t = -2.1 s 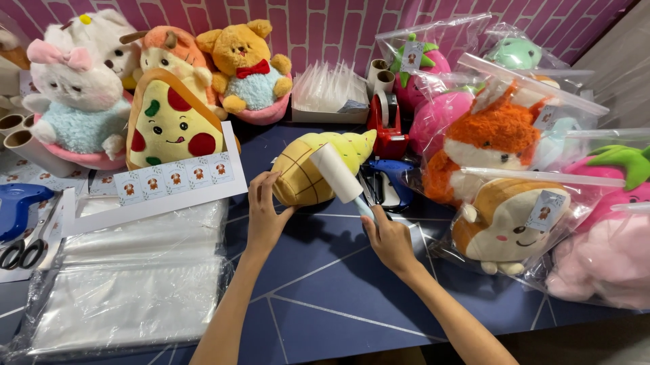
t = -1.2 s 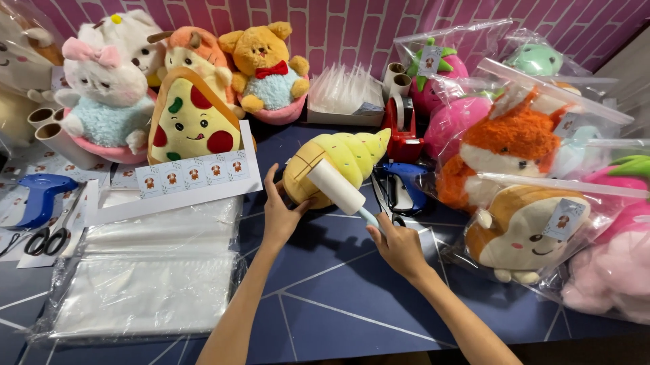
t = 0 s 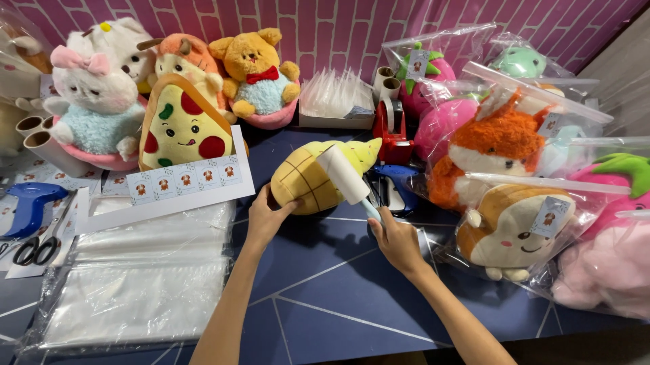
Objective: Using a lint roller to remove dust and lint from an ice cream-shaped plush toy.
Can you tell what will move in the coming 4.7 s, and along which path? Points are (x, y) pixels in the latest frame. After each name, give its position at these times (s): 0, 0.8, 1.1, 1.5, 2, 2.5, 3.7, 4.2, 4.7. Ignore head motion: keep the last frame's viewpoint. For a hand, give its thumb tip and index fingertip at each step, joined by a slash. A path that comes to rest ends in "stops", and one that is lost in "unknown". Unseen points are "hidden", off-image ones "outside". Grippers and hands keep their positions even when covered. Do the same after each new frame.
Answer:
white lint roller with light blue handle: (349, 182) (379, 169) (365, 174) (391, 165) (387, 165) (381, 168) (385, 165) (392, 163) (392, 162)
left hand: (302, 201)/(277, 179) (301, 197)/(272, 165) (296, 197)/(277, 164) (296, 199)/(280, 167) (295, 199)/(280, 167) (296, 200)/(280, 167) (288, 194)/(279, 164) stops
right hand: (369, 221)/(377, 218) (387, 204)/(392, 213) (379, 211)/(385, 214) (398, 201)/(400, 210) (396, 201)/(399, 208) (392, 204)/(392, 213) (396, 202)/(395, 214) stops

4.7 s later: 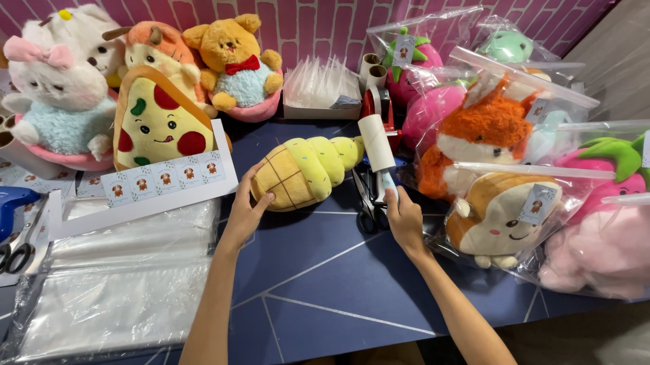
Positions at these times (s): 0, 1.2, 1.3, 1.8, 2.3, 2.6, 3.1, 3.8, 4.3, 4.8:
white lint roller with light blue handle: (380, 153) (375, 156) (365, 160) (376, 155) (370, 158) (350, 169) (353, 167) (369, 159) (365, 161) (352, 168)
left hand: (274, 190)/(261, 159) (277, 194)/(263, 161) (279, 194)/(260, 159) (291, 201)/(264, 166) (284, 202)/(261, 163) (281, 204)/(260, 165) (280, 208)/(262, 169) (280, 210)/(265, 170) (279, 206)/(265, 168) (284, 205)/(265, 162)
right hand: (388, 191)/(386, 204) (384, 193)/(384, 206) (375, 197)/(380, 211) (385, 192)/(385, 204) (381, 195)/(379, 206) (368, 202)/(373, 215) (371, 201)/(374, 214) (386, 192)/(385, 207) (384, 193)/(383, 207) (371, 199)/(375, 213)

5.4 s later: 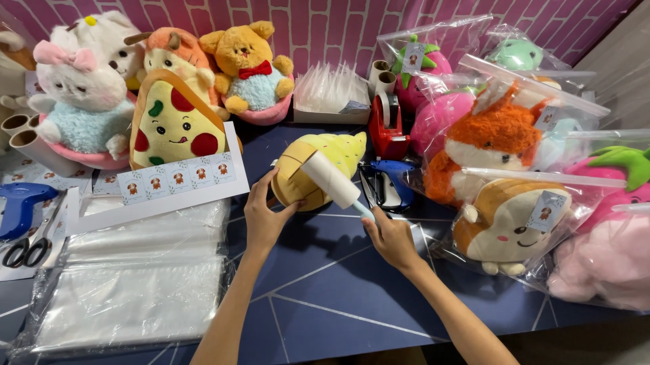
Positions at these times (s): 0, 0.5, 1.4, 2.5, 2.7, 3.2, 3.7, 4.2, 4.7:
white lint roller with light blue handle: (338, 187) (328, 197) (337, 188) (337, 187) (324, 202) (323, 207) (316, 212) (319, 205) (326, 198)
left hand: (303, 201)/(274, 168) (306, 201)/(279, 169) (306, 202)/(278, 169) (311, 203)/(277, 174) (316, 212)/(285, 173) (309, 211)/(285, 176) (303, 206)/(282, 177) (298, 200)/(274, 176) (297, 193)/(271, 178)
right hand: (363, 219)/(370, 219) (358, 225)/(364, 226) (359, 223)/(365, 221) (360, 221)/(366, 224) (357, 228)/(365, 225) (355, 227)/(364, 225) (350, 234)/(359, 233) (352, 229)/(362, 229) (354, 226)/(365, 226)

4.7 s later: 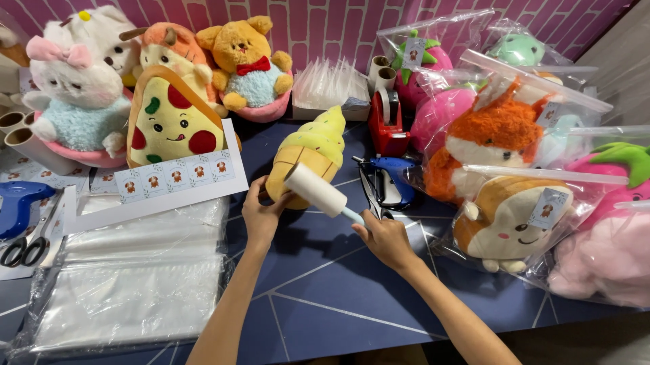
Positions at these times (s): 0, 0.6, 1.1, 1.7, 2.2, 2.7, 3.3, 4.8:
white lint roller with light blue handle: (326, 196) (319, 204) (319, 205) (329, 194) (328, 195) (326, 199) (342, 182) (355, 171)
left hand: (297, 191)/(270, 175) (295, 187)/(279, 179) (294, 185)/(278, 178) (297, 183)/(277, 178) (296, 185)/(277, 178) (294, 185)/(274, 178) (303, 198)/(279, 178) (298, 205)/(299, 176)
right hand: (355, 224)/(366, 223) (352, 228)/(361, 224) (351, 228)/(360, 224) (358, 223)/(365, 217) (357, 223)/(364, 218) (356, 225)/(363, 220) (364, 216)/(371, 215) (373, 208)/(376, 217)

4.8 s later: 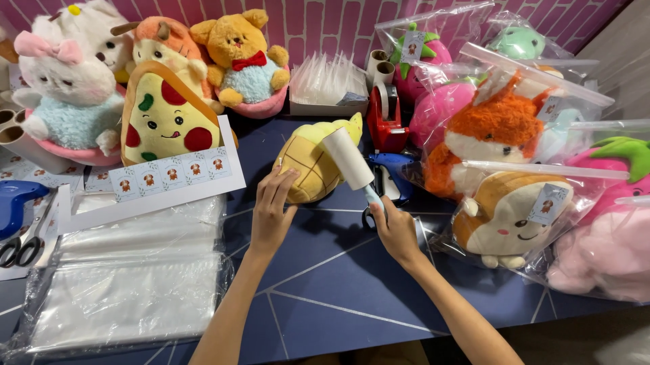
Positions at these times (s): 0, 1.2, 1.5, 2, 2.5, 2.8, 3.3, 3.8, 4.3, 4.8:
yellow ice cream cone plush toy: (316, 159) (313, 161) (300, 159) (307, 159) (310, 161) (308, 162) (304, 162) (307, 163) stops
white lint roller with light blue handle: (353, 168) (335, 183) (328, 194) (324, 199) (328, 195) (354, 169) (354, 168) (358, 166) (351, 171) (346, 176)
left hand: (297, 203)/(298, 173) (310, 196)/(273, 169) (302, 199)/(272, 166) (304, 201)/(288, 169) (301, 200)/(278, 161) (297, 200)/(281, 166) (296, 201)/(292, 170) (296, 203)/(296, 170) (296, 205)/(288, 167) (296, 204)/(292, 167)
right hand: (372, 206)/(375, 214) (360, 215)/(367, 218) (355, 224)/(360, 215) (354, 226)/(358, 217) (356, 224)/(362, 215) (373, 207)/(375, 211) (373, 206)/(372, 209) (375, 204)/(378, 211) (372, 207)/(376, 213) (370, 210)/(374, 211)

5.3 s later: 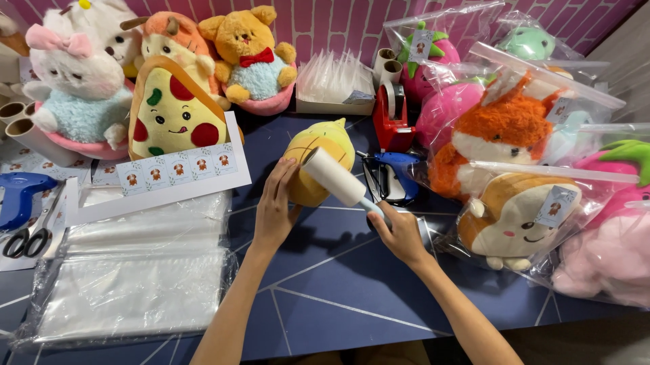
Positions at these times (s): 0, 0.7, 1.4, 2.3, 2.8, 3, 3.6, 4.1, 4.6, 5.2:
white lint roller with light blue handle: (343, 184) (364, 165) (372, 161) (341, 185) (341, 183) (340, 183) (350, 173) (341, 181) stops
left hand: (302, 202)/(299, 163) (303, 202)/(303, 165) (302, 201)/(302, 165) (305, 197)/(289, 166) (307, 199)/(288, 163) (306, 200)/(286, 162) (307, 197)/(280, 166) stops
right hand: (369, 213)/(374, 217) (382, 202)/(382, 212) (387, 198)/(383, 212) (366, 220)/(372, 214) (365, 219)/(371, 215) (364, 218)/(370, 214) (368, 212)/(373, 210) (366, 216)/(371, 213) stops

